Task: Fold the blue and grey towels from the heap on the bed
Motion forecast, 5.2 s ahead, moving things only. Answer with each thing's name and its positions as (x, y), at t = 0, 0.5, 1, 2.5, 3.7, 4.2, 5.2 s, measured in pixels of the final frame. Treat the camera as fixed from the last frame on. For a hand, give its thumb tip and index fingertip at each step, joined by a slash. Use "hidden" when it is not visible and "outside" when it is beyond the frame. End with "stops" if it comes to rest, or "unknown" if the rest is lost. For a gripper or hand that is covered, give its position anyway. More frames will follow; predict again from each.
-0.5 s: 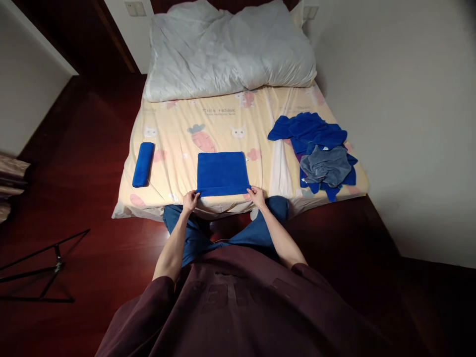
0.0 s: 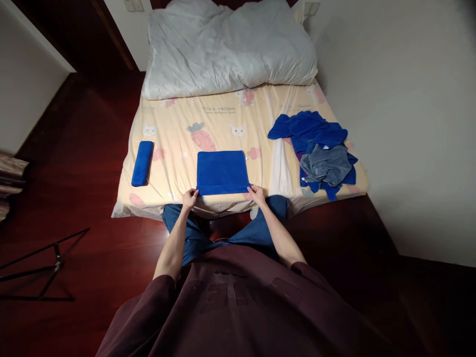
blue towel: (222, 173) (223, 172) (222, 172) (222, 177) (221, 176) (222, 182) (222, 178)
left hand: (198, 190)/(198, 193) (203, 200)/(206, 191) (203, 196)/(206, 187) (197, 190)/(199, 187) (202, 196)/(209, 186) (199, 201)/(207, 193) (200, 180)/(199, 180)
right hand: (247, 186)/(249, 190) (245, 196)/(242, 189) (245, 195)/(240, 186) (247, 187)/(245, 185) (244, 193)/(237, 185) (247, 197)/(238, 192) (244, 179)/(245, 178)

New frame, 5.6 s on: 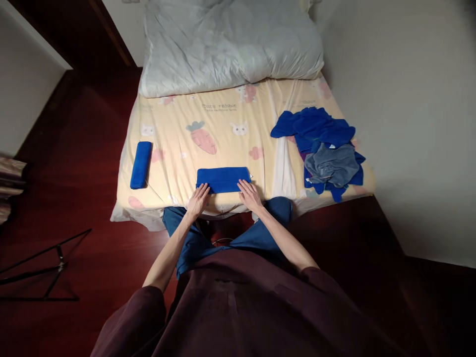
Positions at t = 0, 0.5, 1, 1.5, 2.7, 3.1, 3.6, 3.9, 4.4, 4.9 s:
blue towel: (223, 179) (224, 178) (224, 187) (222, 184) (224, 182) (221, 183) (224, 183) (223, 181) (193, 156) (141, 159)
left hand: (207, 197)/(210, 187) (203, 191)/(209, 181) (201, 203)/(208, 192) (199, 190)/(198, 184) (218, 192)/(218, 180) (213, 190)/(212, 186) (206, 183)/(204, 188) (205, 177)/(202, 182) (183, 149)/(179, 144) (130, 155)/(130, 149)
right hand: (242, 193)/(237, 183) (246, 189)/(238, 179) (248, 198)/(239, 191) (246, 187)/(245, 182) (232, 188)/(230, 178) (240, 180)/(235, 175) (243, 186)/(238, 178) (242, 189)/(241, 184) (206, 179)/(206, 173) unknown

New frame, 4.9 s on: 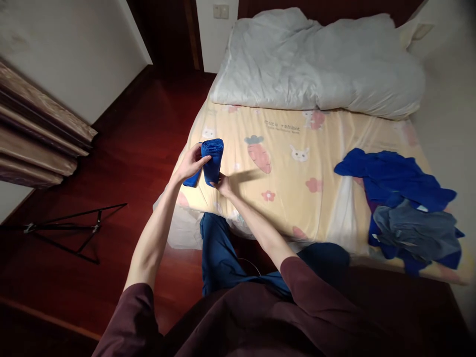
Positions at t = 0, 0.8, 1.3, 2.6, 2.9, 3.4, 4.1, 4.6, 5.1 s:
blue towel: hidden hidden hidden (421, 166) (423, 171) outside (358, 280) (345, 292) (331, 275)
left hand: (212, 157)/(210, 149) (194, 161)/(184, 141) (237, 217)/(235, 216) unknown

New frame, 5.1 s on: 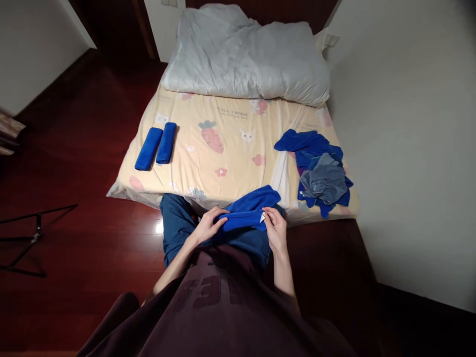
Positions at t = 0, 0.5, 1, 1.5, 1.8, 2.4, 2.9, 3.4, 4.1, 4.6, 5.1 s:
blue towel: (247, 210) (247, 211) (246, 212) (237, 224) (217, 226) (232, 237) (218, 230) (217, 230) (236, 140) (222, 203) (233, 143)
left hand: (227, 218)/(231, 214) (233, 224)/(237, 216) (239, 223)/(244, 222) (202, 207)/(204, 206) (148, 204)/(149, 203) (156, 227)/(159, 228) (111, 233)/(121, 227) (116, 211)/(123, 206) (137, 127)/(133, 127) (149, 156)/(145, 160) (152, 102)/(154, 101)
right hand: (263, 212)/(262, 210) (253, 213)/(251, 212) (242, 231)/(241, 230) (285, 237)/(284, 233) (275, 240)/(286, 242) (297, 249)/(301, 240) (305, 231)/(304, 231) (309, 222)/(306, 221) (325, 164)/(325, 164) (320, 191)/(316, 189) (317, 133)/(318, 134)

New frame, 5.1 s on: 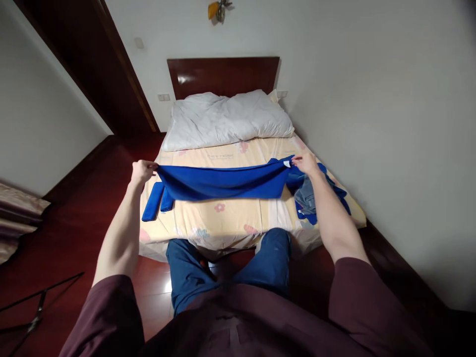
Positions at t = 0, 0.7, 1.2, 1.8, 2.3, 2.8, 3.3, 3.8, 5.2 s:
blue towel: (223, 181) (227, 197) (228, 207) (228, 206) (229, 208) (227, 201) stops
left hand: (157, 166)/(159, 165) (174, 218)/(178, 220) (172, 230)/(177, 232) (182, 192)/(185, 192) (186, 193)/(186, 193) (185, 185)/(185, 184) (224, 194)/(223, 187) (202, 191)/(197, 186) (213, 206)/(209, 199)
right hand: (288, 161)/(290, 161) (280, 208)/(279, 208) (286, 222)/(283, 222) (273, 188)/(270, 186) (267, 185)/(268, 186) (266, 181)/(267, 180) (223, 195)/(221, 186) (253, 188)/(256, 184) (246, 204)/(248, 197)

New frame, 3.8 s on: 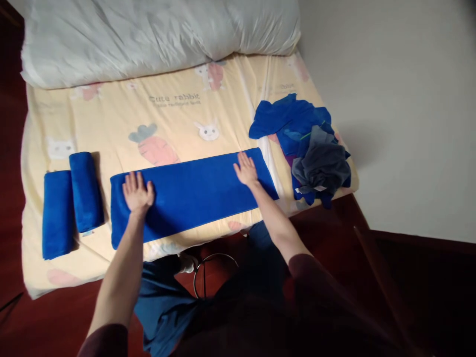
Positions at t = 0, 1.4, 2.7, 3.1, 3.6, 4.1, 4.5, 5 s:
left hand: (152, 183)/(139, 173) (176, 210)/(166, 197) (161, 298)/(150, 283) (161, 297)/(150, 282) (161, 297)/(150, 283) (159, 297)/(152, 283) (170, 206)/(178, 202) unknown
right hand: (234, 164)/(238, 154) (227, 195)/(228, 181) (267, 250)/(266, 233) (253, 250)/(255, 234) (207, 255)/(209, 232) (203, 245)/(204, 224) (203, 243)/(205, 224) (207, 228)/(206, 227)

